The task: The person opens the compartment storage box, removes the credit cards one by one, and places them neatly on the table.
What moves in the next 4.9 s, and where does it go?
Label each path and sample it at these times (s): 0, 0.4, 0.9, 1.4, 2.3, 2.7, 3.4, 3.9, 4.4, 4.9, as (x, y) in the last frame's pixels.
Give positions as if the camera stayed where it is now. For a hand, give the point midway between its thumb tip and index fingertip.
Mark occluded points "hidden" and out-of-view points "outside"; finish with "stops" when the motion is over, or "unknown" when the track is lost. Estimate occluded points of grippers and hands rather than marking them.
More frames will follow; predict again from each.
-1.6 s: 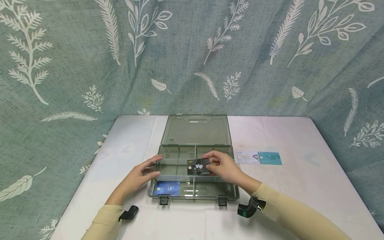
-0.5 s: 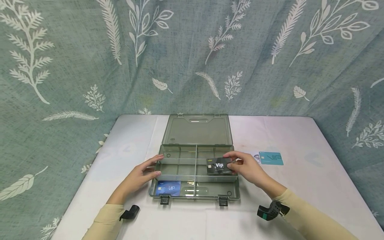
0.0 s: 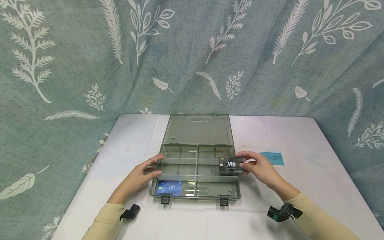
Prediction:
black VIP card: (231, 165) (239, 166) (249, 167) (258, 170) (252, 172) stops
right hand: (230, 160) (238, 161) (248, 162) (257, 166) (250, 168) (249, 169) (250, 170) (250, 170) (246, 166) (236, 165)

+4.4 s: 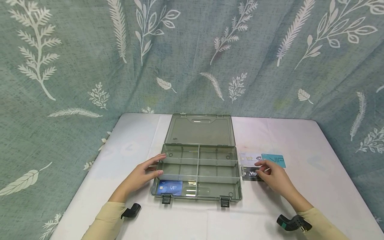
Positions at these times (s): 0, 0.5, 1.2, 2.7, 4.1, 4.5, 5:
right hand: (248, 168) (238, 166) (218, 167) (185, 172) (168, 183) stops

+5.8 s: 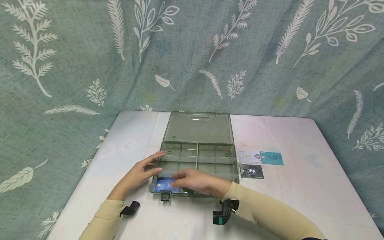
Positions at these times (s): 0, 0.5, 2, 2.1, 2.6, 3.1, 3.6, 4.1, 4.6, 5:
dark blue VIP card: (167, 185) (167, 185) (162, 183) (162, 183) (162, 182) (163, 183) (166, 182) (170, 182) (176, 182) (182, 182)
right hand: (165, 180) (163, 181) (160, 172) (159, 173) (156, 175) (157, 177) (159, 178) (164, 178) (172, 177) (179, 177)

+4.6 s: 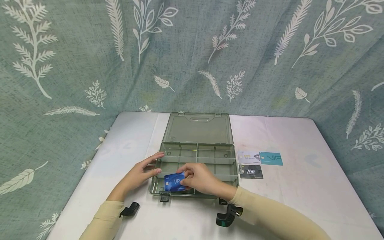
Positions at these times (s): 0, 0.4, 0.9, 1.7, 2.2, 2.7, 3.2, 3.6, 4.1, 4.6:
dark blue VIP card: (175, 183) (182, 183) (189, 181) (205, 178) (218, 175) (230, 173) (242, 169) (255, 169) (267, 170) (274, 172)
right hand: (171, 178) (179, 178) (187, 176) (203, 172) (217, 170) (229, 168) (241, 164) (254, 163) (266, 165) (273, 166)

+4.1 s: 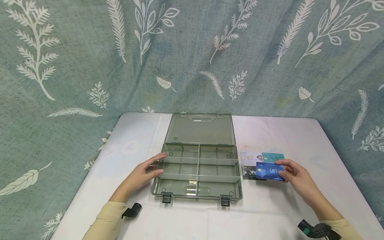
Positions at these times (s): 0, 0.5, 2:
dark blue VIP card: (270, 171) (278, 173) (277, 174)

